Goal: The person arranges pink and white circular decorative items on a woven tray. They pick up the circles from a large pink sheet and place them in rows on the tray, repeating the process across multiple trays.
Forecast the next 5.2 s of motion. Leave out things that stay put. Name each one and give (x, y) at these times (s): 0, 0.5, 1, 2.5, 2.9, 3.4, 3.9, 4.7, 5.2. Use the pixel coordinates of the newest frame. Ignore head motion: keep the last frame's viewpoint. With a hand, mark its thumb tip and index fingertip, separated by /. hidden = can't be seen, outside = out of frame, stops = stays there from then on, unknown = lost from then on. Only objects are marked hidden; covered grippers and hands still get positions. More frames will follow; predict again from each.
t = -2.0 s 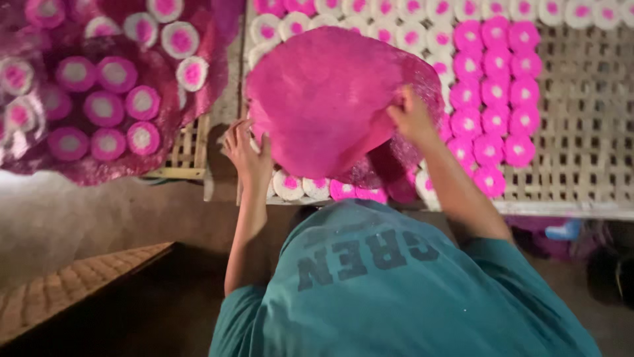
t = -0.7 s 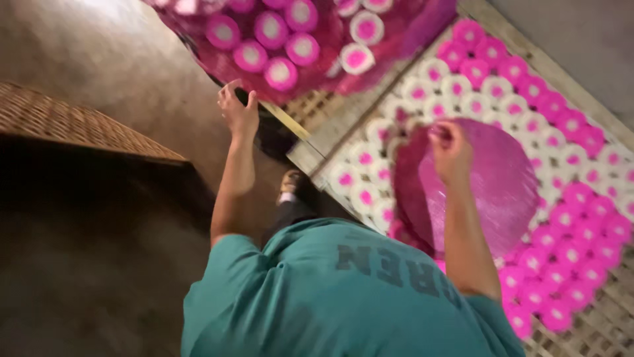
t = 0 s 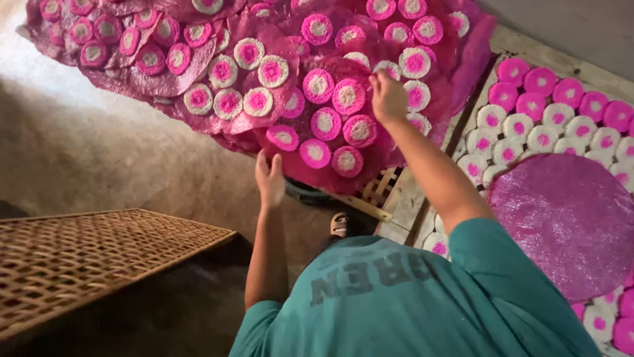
round dark red plastic sheet: (322, 127) (387, 97) (381, 95) (580, 186) (612, 218) stops
pink disc with white center: (360, 130) (419, 106) (411, 102) outside outside outside outside stops
pink disc with white center: (348, 161) (402, 136) (394, 135) (545, 217) (535, 224) (603, 246) outside outside outside
pink disc with white center: (318, 85) (383, 58) (375, 61) (627, 153) (627, 153) outside outside outside outside
pink disc with white center: (349, 96) (412, 74) (402, 71) (604, 172) (604, 172) (604, 172) (604, 172) (604, 172) outside
pink disc with white center: (290, 102) (351, 69) (346, 70) outside stops
pink disc with white center: (326, 123) (385, 96) (378, 96) (528, 176) stops
pink disc with white center: (282, 138) (341, 105) (342, 96) outside stops
pink disc with white center: (315, 153) (369, 123) (368, 119) outside stops
left hand: (277, 154)/(271, 145) (342, 129)/(325, 114) (339, 116)/(329, 105) (536, 214)/(548, 199) (519, 215)/(523, 200) (567, 232)/(569, 228) (630, 192)/(630, 169) outside (587, 183)/(584, 166)
right hand: (372, 76)/(373, 84) (446, 75)/(457, 69) (438, 74)/(445, 66) (593, 198)/(605, 201) outside outside outside outside outside

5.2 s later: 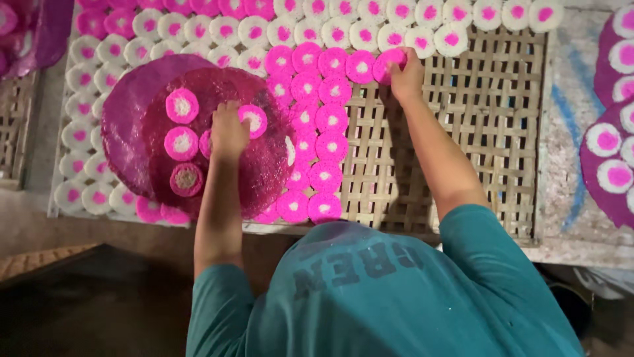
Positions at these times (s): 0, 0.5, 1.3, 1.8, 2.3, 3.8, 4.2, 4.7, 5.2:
round dark red plastic sheet: (218, 144) (218, 144) (218, 144) (218, 144) (218, 144) (218, 144) (218, 144) (218, 144) (186, 174)
pink disc with white center: (389, 66) (357, 87) stops
pink disc with white center: (252, 121) (338, 98) (388, 91) stops
pink disc with white center: (182, 105) (182, 105) (266, 114) (420, 74) (416, 92) stops
pink disc with white center: (208, 144) (208, 144) (208, 144) (197, 159) (304, 134) (444, 64) stops
pink disc with white center: (181, 144) (181, 144) (181, 144) (181, 144) (181, 144) (470, 78) (472, 74) (475, 63) (475, 63)
pink disc with white center: (186, 179) (186, 179) (186, 179) (186, 179) (186, 179) (186, 179) (172, 189) (333, 149) (494, 75)
left hand: (246, 121)/(236, 106) (320, 114)/(311, 98) (269, 116)/(265, 98) (198, 154)/(185, 139) (293, 136)/(291, 129) (191, 166)/(160, 149) (156, 196)/(129, 185) (293, 159)/(289, 151) (248, 172)/(214, 154)
right hand: (390, 64)/(399, 52) (347, 100)/(345, 90) (326, 111)/(314, 112) (426, 74)/(429, 63) (358, 114)/(340, 119) (444, 81)/(448, 77) (461, 77)/(479, 65) (308, 137)/(297, 140) (496, 77)/(505, 64)

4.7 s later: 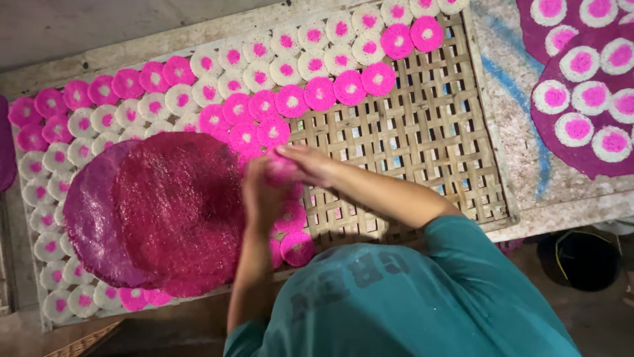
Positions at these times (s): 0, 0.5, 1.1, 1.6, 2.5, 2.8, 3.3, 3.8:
round dark red plastic sheet: (180, 213) (179, 215) (174, 206) (72, 291) (62, 248) stops
round translucent pink plastic sheet: hidden hidden (234, 179) (234, 179) (224, 176) (207, 173) (190, 191) (268, 163)
pink disc with white center: (281, 169) (465, 27) outside hidden hidden hidden (467, 40) (467, 40)
white disc with pink center: hidden hidden hidden (110, 255) (110, 255) (110, 255) (138, 209) (233, 168)
white disc with pink center: hidden hidden hidden (94, 291) (94, 291) (94, 291) (129, 209) (222, 191)
white disc with pink center: hidden hidden hidden (181, 220) (181, 220) (181, 220) (169, 215) (254, 202)
white disc with pink center: hidden hidden hidden (190, 273) (190, 273) (190, 273) (181, 261) (253, 250)
white disc with pink center: hidden hidden hidden (140, 223) (140, 223) (140, 223) (138, 220) (229, 227)
left hand: (277, 173)/(271, 166) (242, 195)/(205, 186) (178, 216)/(173, 208) outside (250, 186)/(225, 174) (238, 173)/(228, 169) (205, 179)/(202, 169) (280, 138)/(260, 125)
right hand: (286, 147)/(277, 153) (471, 28)/(477, 11) outside (445, 54)/(444, 42) (329, 166)/(326, 162) (345, 172)/(340, 168) (380, 159)/(377, 155) (384, 151)/(381, 148)

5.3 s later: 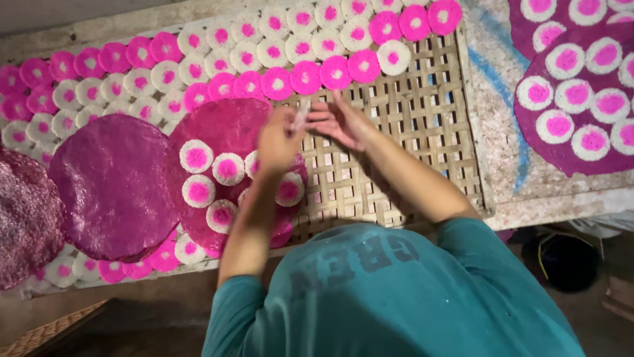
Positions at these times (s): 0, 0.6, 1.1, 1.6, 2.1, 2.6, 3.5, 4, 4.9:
round translucent pink plastic sheet: (235, 175) (235, 175) (235, 175) (235, 175) (229, 172) (107, 224) stops
white disc with pink center: (300, 117) (421, 56) (404, 35) stops
white disc with pink center: (196, 157) (201, 154) (289, 129) (452, 44) (450, 21) (398, 38) stops
white disc with pink center: (256, 165) (256, 165) (256, 165) (256, 165) (256, 165) (256, 165) (231, 135) (230, 126) (192, 151)
white disc with pink center: (288, 188) (288, 188) (288, 188) (288, 188) (288, 188) (288, 188) (189, 199) (185, 208) (182, 194)
white disc with pink center: (228, 169) (228, 169) (228, 169) (228, 169) (228, 169) (228, 169) (228, 169) (228, 169) (157, 185)
left hand: (300, 134)/(290, 117) (206, 153)/(185, 146) (287, 142)/(274, 145) (191, 175)/(168, 166) (167, 170)/(162, 171) (154, 155)/(141, 146) (238, 164)/(224, 152) (231, 176)/(224, 172) (179, 173)/(175, 172)
right hand: (338, 92)/(324, 102) (421, 55)/(428, 38) (325, 118)/(313, 124) (458, 46)/(456, 36) (462, 10)/outside (321, 84)/(315, 73) (261, 113)/(258, 104) (274, 102)/(271, 77) (272, 132)/(263, 118)

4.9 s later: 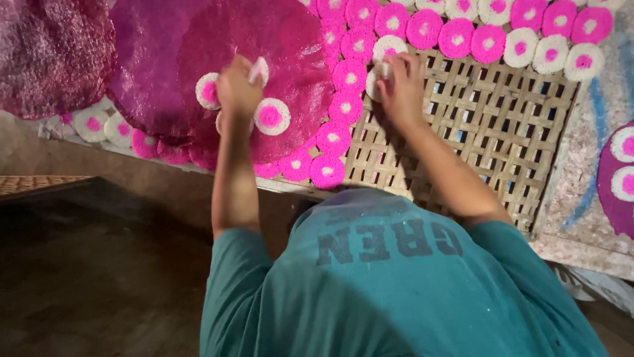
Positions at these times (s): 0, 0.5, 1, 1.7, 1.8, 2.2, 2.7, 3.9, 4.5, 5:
round dark red plastic sheet: (50, 50) (50, 50) (50, 50) (50, 50) (50, 50) (50, 50) (50, 50) (50, 50) (59, 49) (44, 35)
round translucent pink plastic sheet: (255, 75) (255, 75) (255, 75) (255, 75) (255, 75) (255, 75) (255, 75) (292, 69) (139, 38) (139, 38)
white disc with pink center: (258, 71) (364, 118) (383, 97) stops
white disc with pink center: (271, 116) (270, 112) (285, 110) (360, 131) (362, 130) (379, 125) stops
white disc with pink center: (234, 117) (234, 117) (234, 117) (241, 111) (246, 109) (357, 140) (362, 156) (379, 159) stops
white disc with pink center: (209, 90) (209, 90) (209, 90) (209, 90) (209, 90) (209, 90) (226, 70) (441, 50) stops
left hand: (261, 75)/(256, 72) (267, 106)/(260, 86) (293, 121)/(289, 113) (241, 118)/(225, 111) (244, 114)/(234, 111) (340, 151)/(328, 125) (228, 86)/(203, 69) (230, 83)/(204, 76) (146, 64)/(112, 58) (126, 61)/(116, 56)
right hand: (376, 84)/(379, 66) (366, 117)/(367, 100) (354, 114)/(349, 107) (364, 126)/(363, 107) (366, 125)/(367, 104) (366, 135)/(355, 129) (368, 158)/(369, 134) (441, 55)/(457, 34) (482, 132)/(492, 121) (489, 173)/(504, 167)

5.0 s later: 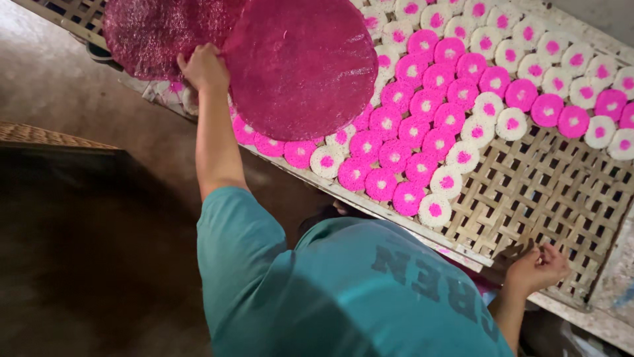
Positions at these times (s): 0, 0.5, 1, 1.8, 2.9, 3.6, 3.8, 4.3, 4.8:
round dark red plastic sheet: (170, 28) (243, 59) (336, 69) (347, 53) (337, 55) stops
left hand: (217, 61)/(210, 54) (288, 32)/(285, 27) (378, 112)/(375, 83) (326, 3)/outside outside outside outside outside outside
right hand: (537, 247)/(555, 245) (537, 258)/(540, 252) (533, 273)/(539, 268) (491, 240)/(494, 235) outside outside outside outside outside

